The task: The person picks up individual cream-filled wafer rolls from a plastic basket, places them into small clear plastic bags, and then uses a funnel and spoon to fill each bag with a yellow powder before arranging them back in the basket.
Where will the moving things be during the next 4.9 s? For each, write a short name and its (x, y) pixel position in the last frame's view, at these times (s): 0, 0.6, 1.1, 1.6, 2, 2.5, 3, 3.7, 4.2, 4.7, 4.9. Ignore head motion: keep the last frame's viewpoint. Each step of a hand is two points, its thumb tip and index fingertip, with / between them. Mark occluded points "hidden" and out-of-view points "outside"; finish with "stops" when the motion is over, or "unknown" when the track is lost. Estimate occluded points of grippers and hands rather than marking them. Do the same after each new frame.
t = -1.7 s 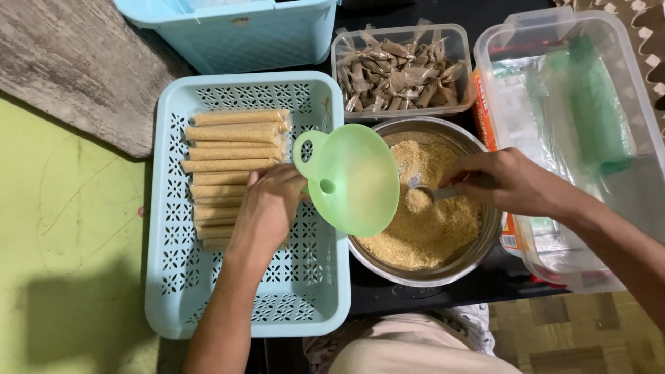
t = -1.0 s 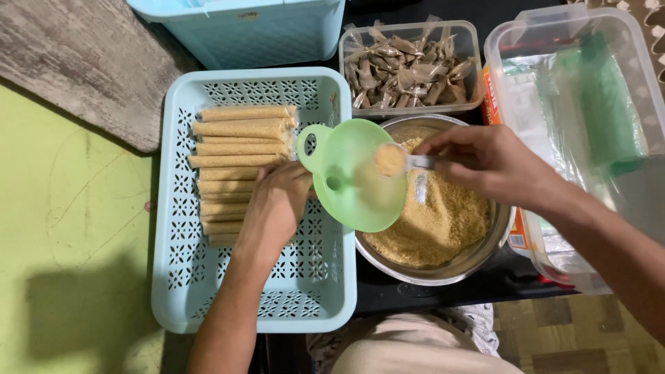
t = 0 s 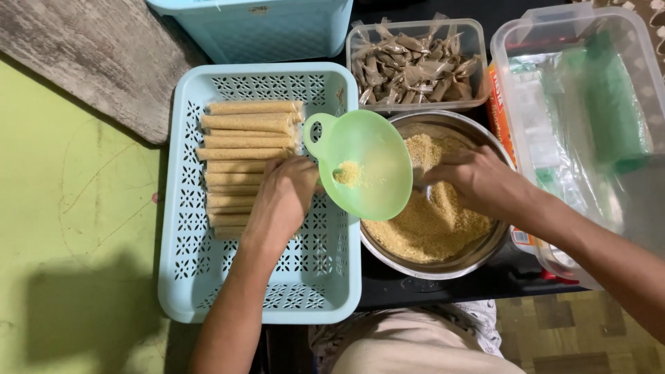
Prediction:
gray measuring spoon: (428, 178) (462, 171) (469, 160) (379, 149) (418, 162) (451, 173) (450, 192) (434, 144) (431, 121) (435, 184) (438, 188)
left hand: (314, 181)/(316, 198) (313, 186)/(314, 191) (302, 185)/(309, 200) (306, 185)/(312, 192) (296, 186)/(311, 193) (300, 189)/(315, 192) (305, 185)/(312, 195) (303, 188)/(315, 189) (294, 192)/(313, 192) (303, 189)/(313, 193) (295, 194)/(321, 189)
right hand: (450, 177)/(424, 185) (482, 170)/(458, 165) (488, 154)/(461, 153) (400, 152)/(382, 146) (469, 131)/(444, 123) (475, 170)/(477, 176) (458, 195)/(445, 188) (457, 154)/(439, 135) (459, 134)/(438, 112) (430, 195)/(426, 170) (404, 216)/(411, 171)

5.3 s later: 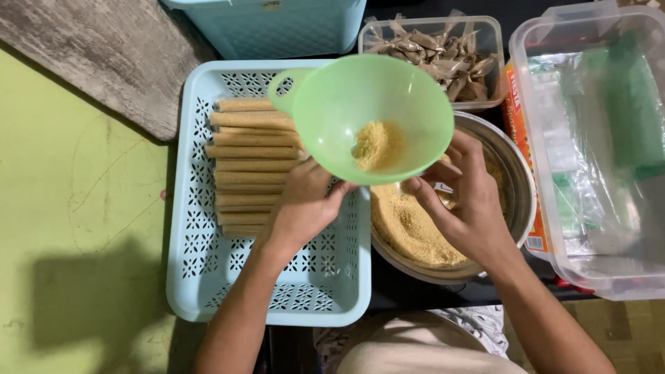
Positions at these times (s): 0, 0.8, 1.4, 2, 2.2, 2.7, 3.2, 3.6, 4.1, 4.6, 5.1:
green plastic funnel: (372, 123) (365, 92) (367, 118) (353, 192) (361, 146) (416, 141) (362, 114) (245, 108) (283, 78) (304, 78) (301, 71)
narrow clear plastic bag: hidden hidden hidden hidden hidden hidden hidden (327, 163) (328, 168) (332, 179) (333, 172)
left hand: (355, 183)/(357, 169) (366, 175)/(372, 160) (361, 174)/(364, 158) (367, 169)/(372, 152) (364, 172)/(369, 154) (367, 167)/(372, 153) (365, 176)/(366, 148) (320, 162)/(324, 141) (325, 156)/(335, 143) (330, 162)/(337, 149) (330, 157)/(339, 145)
right hand: (413, 183)/(434, 133) (373, 156)/(374, 141) (377, 175)/(372, 164) (389, 208)/(395, 169) (387, 187)/(384, 162) (380, 171)/(381, 158) (376, 173)/(375, 150) (343, 198)/(345, 164) (341, 199)/(327, 182) (347, 206)/(335, 205) (342, 201)/(329, 196)

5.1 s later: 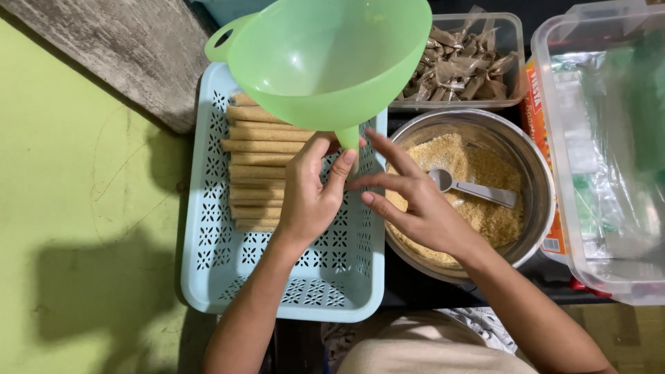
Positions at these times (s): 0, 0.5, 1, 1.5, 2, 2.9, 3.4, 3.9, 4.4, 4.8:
green plastic funnel: (328, 62) (362, 75) (357, 60) (361, 63) (463, 110) (473, 178) (466, 185) stops
narrow clear plastic bag: (353, 166) hidden hidden hidden hidden (389, 176) (379, 176) (370, 158) (374, 142) (366, 139)
left hand: (351, 151)/(360, 139) (356, 151)/(361, 119) (359, 154)/(369, 139) (359, 155)/(366, 142) (387, 185)/(393, 161) (390, 175)/(394, 169) (380, 168)/(375, 160) (373, 190)/(371, 130) (357, 180)/(362, 169) (352, 177)/(349, 176)
right hand: (361, 195)/(348, 190) (361, 206)/(349, 190) (359, 219)/(349, 197) (373, 210)/(361, 203) (503, 182)/(537, 146) (509, 156)/(498, 138) (415, 178)/(419, 158) (382, 143)/(385, 137) (393, 115)/(399, 112) (380, 109)/(389, 113)

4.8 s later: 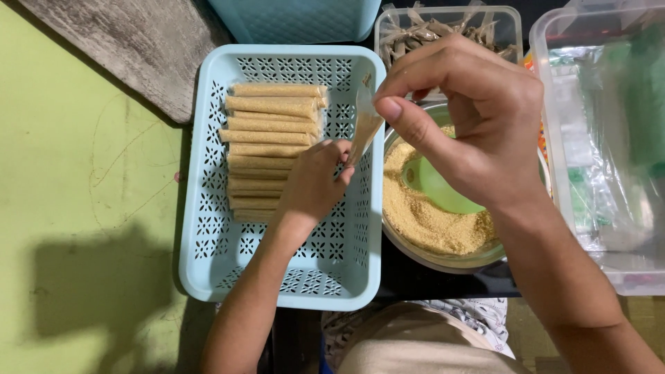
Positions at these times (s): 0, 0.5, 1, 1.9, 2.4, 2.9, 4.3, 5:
narrow clear plastic bag: (365, 130) (365, 130) (360, 123) (361, 146) (358, 137) (360, 146) (372, 156) (346, 144)
left hand: (351, 170)/(348, 169) (371, 179)/(357, 141) (361, 156)/(363, 147) (380, 198)/(348, 109) (382, 197)/(354, 112) (385, 193)/(356, 112) (373, 173)/(377, 155) (331, 167)/(326, 123)
right hand: (378, 97)/(387, 101) (378, 91)/(390, 91) (391, 134)/(385, 99) (380, 134)/(361, 121) (365, 154)/(347, 140) (375, 149)/(360, 133) (381, 164)/(355, 141) (370, 171)/(342, 147)

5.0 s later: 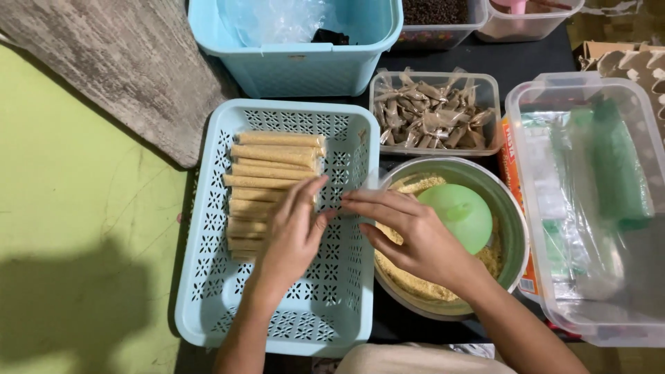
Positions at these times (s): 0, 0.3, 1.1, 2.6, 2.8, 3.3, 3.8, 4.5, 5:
narrow clear plastic bag: (343, 204) (351, 209) (322, 230) (362, 200) (353, 198) (356, 214) (355, 210) (348, 200) (354, 202)
left hand: (328, 218)/(325, 179) (330, 242)/(330, 204) (299, 183)/(289, 159) (315, 187)/(332, 146) (312, 196)/(335, 150) (318, 198)/(337, 153) (320, 196)/(343, 155) (324, 196)/(343, 155) (339, 197)/(341, 155)
right hand: (364, 228)/(340, 207) (376, 231)/(354, 206) (337, 300)/(312, 261) (365, 216)/(355, 187) (360, 230)/(350, 194) (365, 240)/(350, 210) (366, 228)/(353, 203) (363, 227)/(352, 198) (372, 229)/(361, 192)

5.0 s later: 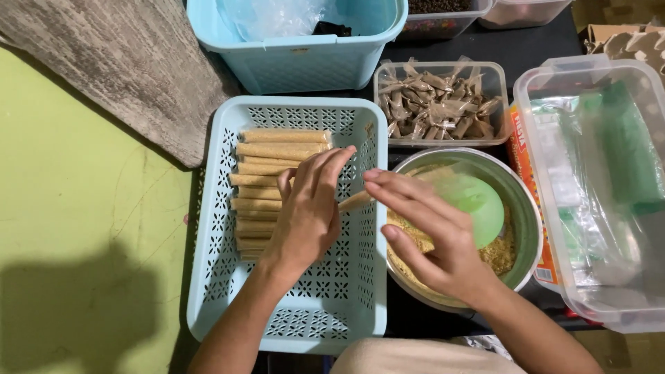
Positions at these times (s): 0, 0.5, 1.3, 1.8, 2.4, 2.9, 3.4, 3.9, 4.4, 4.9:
narrow clear plastic bag: (362, 198) (376, 190) (370, 188) (352, 176) (360, 178) (366, 176) (362, 193) (349, 199) (356, 201) (344, 195)
left hand: (344, 194)/(345, 151) (373, 208)/(370, 177) (358, 200)/(358, 180) (352, 190)/(351, 171) (350, 202)/(357, 184) (332, 202)/(329, 153) (331, 201)/(328, 151) (332, 207)/(336, 155) (332, 204)/(339, 156) (328, 200)/(333, 157)
right hand: (381, 226)/(369, 188) (405, 197)/(388, 162) (388, 197)/(365, 168) (389, 188)/(397, 123) (377, 200)/(357, 172) (383, 202)/(367, 179) (379, 199)/(363, 181) (363, 225)/(344, 214) (376, 215)/(361, 192) (359, 230)/(343, 205)

